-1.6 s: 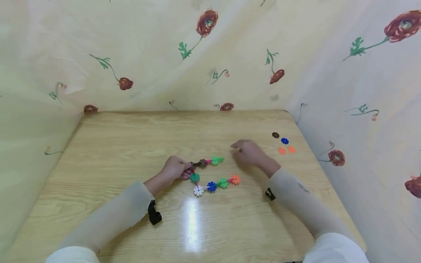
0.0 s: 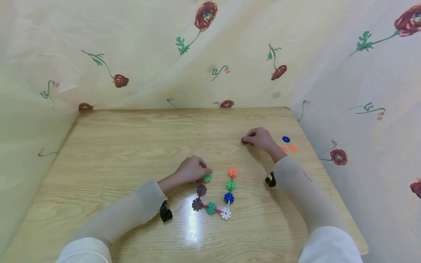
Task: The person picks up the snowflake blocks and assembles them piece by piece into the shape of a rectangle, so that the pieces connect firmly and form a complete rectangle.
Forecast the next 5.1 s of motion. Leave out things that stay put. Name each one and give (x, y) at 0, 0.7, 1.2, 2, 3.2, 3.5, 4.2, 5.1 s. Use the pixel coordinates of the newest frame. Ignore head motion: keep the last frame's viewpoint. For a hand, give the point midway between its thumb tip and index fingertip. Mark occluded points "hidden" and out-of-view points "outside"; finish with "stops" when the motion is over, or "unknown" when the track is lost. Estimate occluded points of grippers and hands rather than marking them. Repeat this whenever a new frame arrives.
brown snowflake block: (244, 140) (212, 160) (210, 161) (206, 161) (202, 168) stops
blue snowflake block: (286, 139) (286, 139) (286, 139) (286, 139) (286, 139) (285, 139) (226, 149) (206, 167)
left hand: (216, 172) (215, 172) (214, 172) (211, 171) (209, 168) stops
right hand: (251, 141) (218, 158) (216, 159) (212, 159) (252, 137) (293, 136) (236, 149) (214, 168)

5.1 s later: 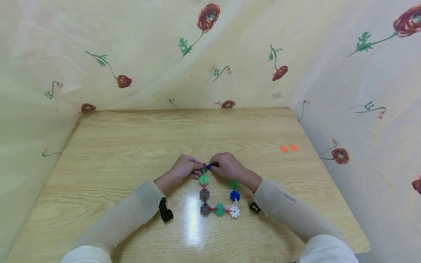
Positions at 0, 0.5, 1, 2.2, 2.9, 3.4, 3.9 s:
orange snowflake block: (284, 148) (284, 148) (282, 144) (218, 165) stops
orange snowflake block: (294, 148) (294, 148) (294, 148) (294, 148) (294, 148) (288, 146) (281, 145)
right hand: (216, 168) (216, 168) (288, 144) (225, 163) (223, 164) (299, 145) (280, 146)

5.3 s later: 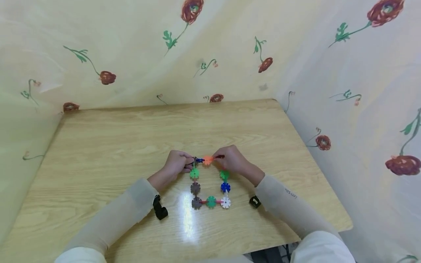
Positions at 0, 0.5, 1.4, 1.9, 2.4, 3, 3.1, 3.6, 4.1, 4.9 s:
multicolored snowflake block assembly: (210, 183) (211, 184) (211, 182) (211, 183) (212, 183) (212, 175) (209, 173) (198, 173) (200, 174) (191, 157)
brown snowflake block: (195, 161) (195, 161) (195, 161) (195, 161) (195, 162) (189, 172) (188, 176) (178, 188) (180, 189) (172, 171)
blue snowflake block: (200, 160) (200, 161) (200, 161) (200, 161) (199, 161) (190, 168) (189, 171) (178, 182) (181, 182) (172, 165)
orange snowflake block: (207, 160) (207, 162) (206, 162) (207, 161) (206, 161) (195, 162) (191, 165) (178, 174) (181, 175) (173, 159)
orange snowflake block: (214, 158) (214, 160) (213, 160) (213, 159) (212, 159) (198, 157) (193, 159) (178, 167) (180, 168) (172, 153)
left hand: (201, 160) (201, 160) (201, 160) (200, 160) (199, 161) (193, 171) (192, 176) (180, 183) (185, 170) (179, 155)
right hand: (220, 159) (230, 161) (227, 158) (227, 158) (226, 158) (207, 149) (200, 149) (200, 143) (227, 161) (215, 144)

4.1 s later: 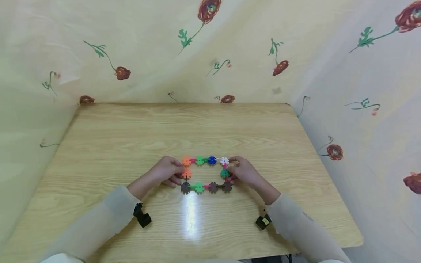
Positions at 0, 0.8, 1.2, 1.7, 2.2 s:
multicolored snowflake block assembly: (206, 174) (198, 156) (197, 141) (197, 133) hidden
brown snowflake block: (185, 188) (179, 169) (179, 152) (180, 143) hidden
blue snowflake block: (186, 180) (179, 163) (180, 147) (180, 138) hidden
orange snowflake block: (187, 174) (180, 157) (180, 142) (181, 133) hidden
orange snowflake block: (186, 167) (180, 151) (180, 136) (181, 128) hidden
left hand: (191, 169) (186, 154) (186, 138) (187, 130) unknown
right hand: (234, 163) (223, 145) (221, 132) (221, 124) unknown

